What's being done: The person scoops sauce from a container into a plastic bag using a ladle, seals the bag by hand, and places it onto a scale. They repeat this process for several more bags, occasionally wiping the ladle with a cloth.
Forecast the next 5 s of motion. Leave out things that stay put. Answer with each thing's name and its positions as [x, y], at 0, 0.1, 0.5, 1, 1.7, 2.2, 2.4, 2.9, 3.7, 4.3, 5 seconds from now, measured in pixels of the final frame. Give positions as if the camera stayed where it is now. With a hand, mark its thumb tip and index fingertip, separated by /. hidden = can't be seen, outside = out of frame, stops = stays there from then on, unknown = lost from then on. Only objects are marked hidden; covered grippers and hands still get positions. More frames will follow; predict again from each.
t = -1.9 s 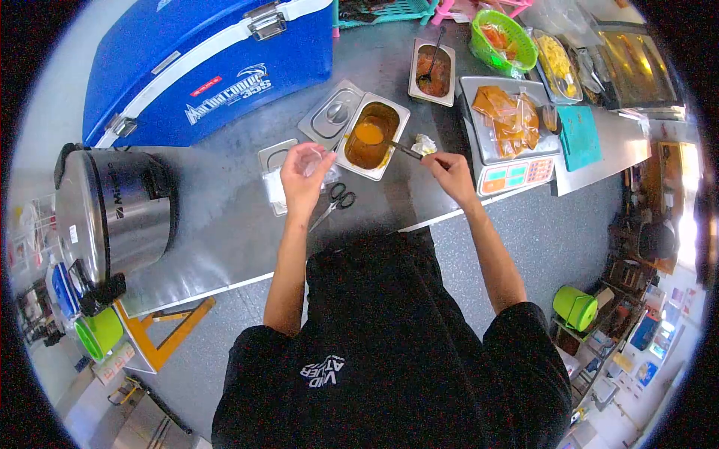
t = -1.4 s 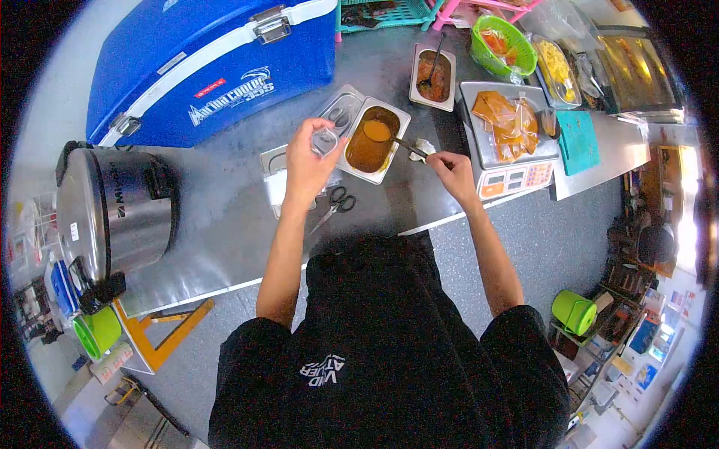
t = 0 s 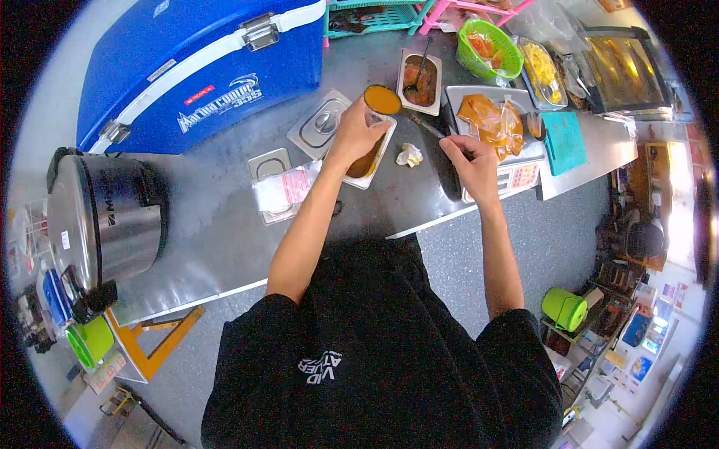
black sauce ladle: [413, 118] [413, 117] [419, 114] [420, 111] [417, 105] [413, 108] [413, 106] [411, 111] [386, 122] [369, 130] [369, 130]
small clear zip bag: [374, 118] [374, 117] [378, 113] [381, 110] [379, 103] [374, 103] [372, 105] [365, 115] [326, 184] [372, 154] [395, 197]
left hand: [390, 124]/[380, 102] [391, 124]/[381, 101] [395, 115]/[386, 92] [401, 111]/[391, 88] [398, 107]/[388, 82] [394, 107]/[383, 88] [390, 109]/[377, 97] [383, 119]/[371, 107] [348, 181]/[346, 133] [350, 142]/[361, 132] [405, 197]/[406, 192]
right hand: [444, 143]/[445, 142] [444, 143]/[445, 143] [448, 139]/[449, 137] [451, 137]/[455, 132] [454, 131]/[460, 124] [454, 130]/[457, 121] [451, 132]/[455, 122] [443, 140]/[446, 130] [358, 167]/[356, 156] [399, 145]/[400, 141] [421, 200]/[426, 193]

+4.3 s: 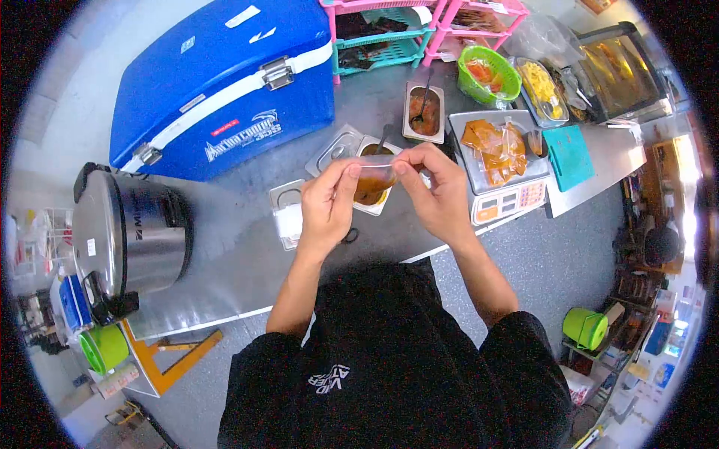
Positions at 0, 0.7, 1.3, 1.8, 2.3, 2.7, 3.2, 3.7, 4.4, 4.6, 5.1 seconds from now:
small clear zip bag: [375, 177] [397, 216] [495, 148] stops
small clear zip bag: hidden hidden hidden hidden [318, 212] [328, 227] [377, 216] [371, 237] [377, 252] [384, 256] [374, 246]
left hand: [355, 167]/[364, 159] [407, 215]/[407, 210] [321, 189]/[326, 186] [338, 220]/[334, 208] [316, 204]/[316, 201] [321, 212]/[323, 214] [362, 233]/[367, 234] [381, 239]/[374, 246] [382, 255]/[370, 261] [384, 248]/[377, 259] [373, 252]/[373, 217]
right hand: [396, 168]/[397, 164] [420, 216]/[424, 210] [504, 151]/[499, 151] [469, 184]/[467, 183] [433, 200]/[432, 200] [383, 223]/[385, 215] [377, 227]/[376, 231] [373, 256]/[379, 244] [384, 265]/[385, 263] [387, 248]/[391, 250] [372, 246]/[375, 245]

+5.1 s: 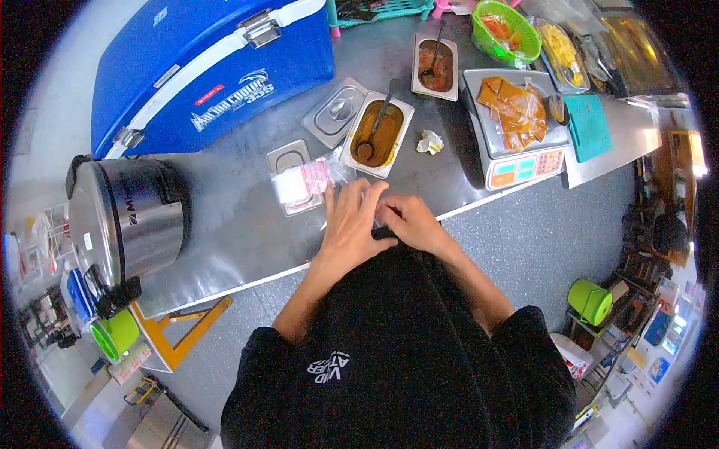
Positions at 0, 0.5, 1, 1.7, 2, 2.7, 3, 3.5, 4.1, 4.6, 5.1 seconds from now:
black sauce ladle: [377, 122] [377, 122] [377, 122] [398, 146] [405, 130] [394, 156] [405, 149] [413, 133] [417, 134] [439, 108] [438, 108]
small clear zip bag: [380, 217] [346, 191] [320, 172] [334, 168] [336, 163] [333, 159] [324, 160] [317, 146] [335, 142] [351, 100] [397, 107]
left hand: [380, 223]/[379, 185] [374, 232]/[389, 206] [338, 171]/[328, 165] [352, 165]/[341, 162] [355, 161]/[343, 156] [350, 157]/[339, 149] [340, 155]/[330, 150] [340, 145]/[328, 130] [356, 142]/[343, 128] [373, 117]/[370, 97] [411, 114]/[399, 87]
right hand: [378, 216]/[382, 215] [369, 231]/[361, 216] [384, 103]/[389, 83] [424, 157]/[420, 149] [427, 156]/[427, 146] [425, 169]/[423, 167] [436, 165]/[432, 165] [447, 152]/[442, 153] [450, 155]/[445, 154] [475, 135]/[470, 132] [478, 134]/[474, 128]

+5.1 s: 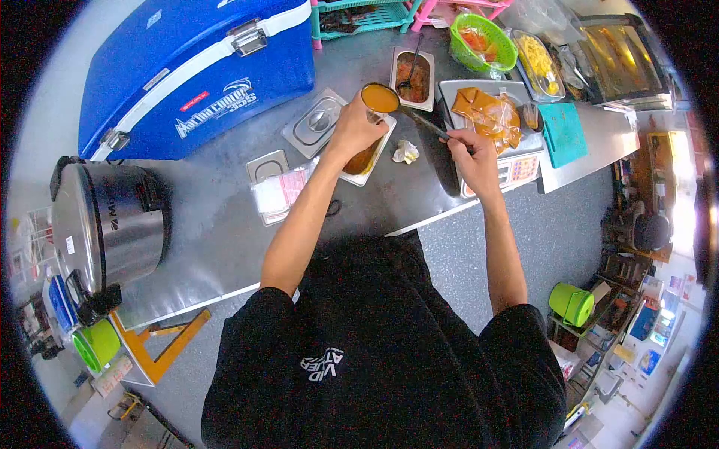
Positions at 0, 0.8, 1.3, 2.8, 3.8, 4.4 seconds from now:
black sauce ladle: [413, 117] [417, 111] [414, 110] [412, 103] [413, 104] [396, 133]
small clear zip bag: [374, 117] [378, 110] [378, 108] [374, 105] [371, 107] [317, 133]
left hand: [388, 123]/[376, 97] [393, 119]/[380, 92] [393, 116]/[380, 94] [388, 117]/[375, 98] [383, 119]/[372, 102] [332, 141]/[320, 121]
right hand: [452, 141]/[448, 136] [456, 136]/[455, 129] [457, 136]/[456, 127] [459, 131]/[455, 118] [454, 134]/[449, 122] [431, 145]/[431, 139]

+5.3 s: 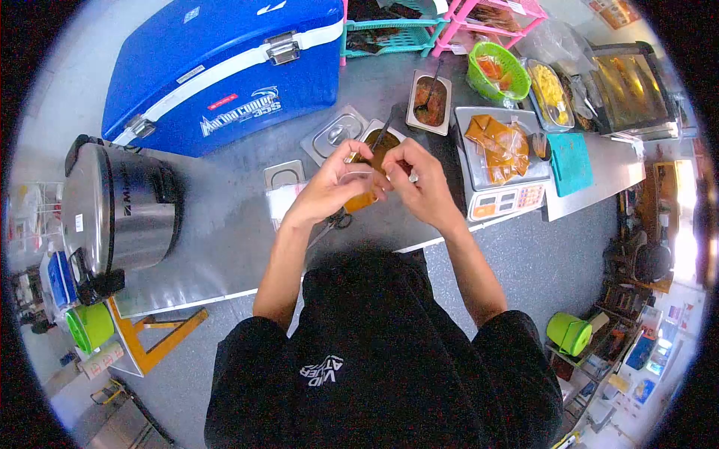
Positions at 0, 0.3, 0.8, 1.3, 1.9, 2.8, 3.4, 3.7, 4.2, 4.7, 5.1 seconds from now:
small clear zip bag: [359, 189] [361, 192] [381, 169] [382, 176] [383, 193] [417, 221] [488, 163] stops
left hand: [370, 189]/[371, 153] [378, 190]/[375, 151] [368, 161]/[379, 160] [368, 164]/[379, 165] [388, 194]/[387, 186] [406, 208]/[407, 201] [344, 199]/[338, 190] [347, 198]/[335, 187] [349, 207]/[346, 201] [353, 217]/[359, 218] [352, 234]/[344, 244]
right hand: [388, 166]/[386, 164] [386, 181]/[385, 177] [407, 156]/[407, 153] [403, 167]/[400, 165] [399, 189]/[398, 185] [441, 213]/[441, 211] [471, 188]/[479, 176] [441, 196]/[446, 185] [386, 221]/[384, 211] [367, 233]/[368, 232] [372, 225]/[384, 219]

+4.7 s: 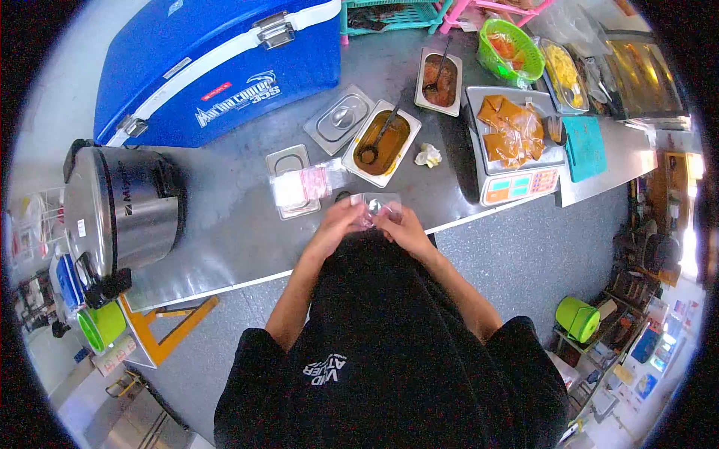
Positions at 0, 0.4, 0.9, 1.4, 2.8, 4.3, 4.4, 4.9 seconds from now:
black sauce ladle: [382, 130] [382, 130] [382, 130] [382, 130] [378, 136] [404, 165] [406, 164] [422, 150]
small clear zip bag: [375, 210] [365, 218] [368, 243] [366, 233] [331, 166] [336, 164] [331, 163] [333, 151]
left hand: [360, 205]/[367, 205] [360, 223]/[351, 233] [375, 241]/[365, 248] [361, 242]/[353, 235] [345, 162]/[338, 157] [350, 161]/[339, 150] [349, 163]/[339, 151] [356, 149]/[344, 136]
right hand: [375, 221]/[376, 220] [380, 213]/[393, 207] [371, 248]/[376, 255] [374, 227]/[382, 233] [401, 119]/[407, 109] [433, 179]/[427, 184] [435, 179]/[429, 183] [452, 170]/[448, 173]

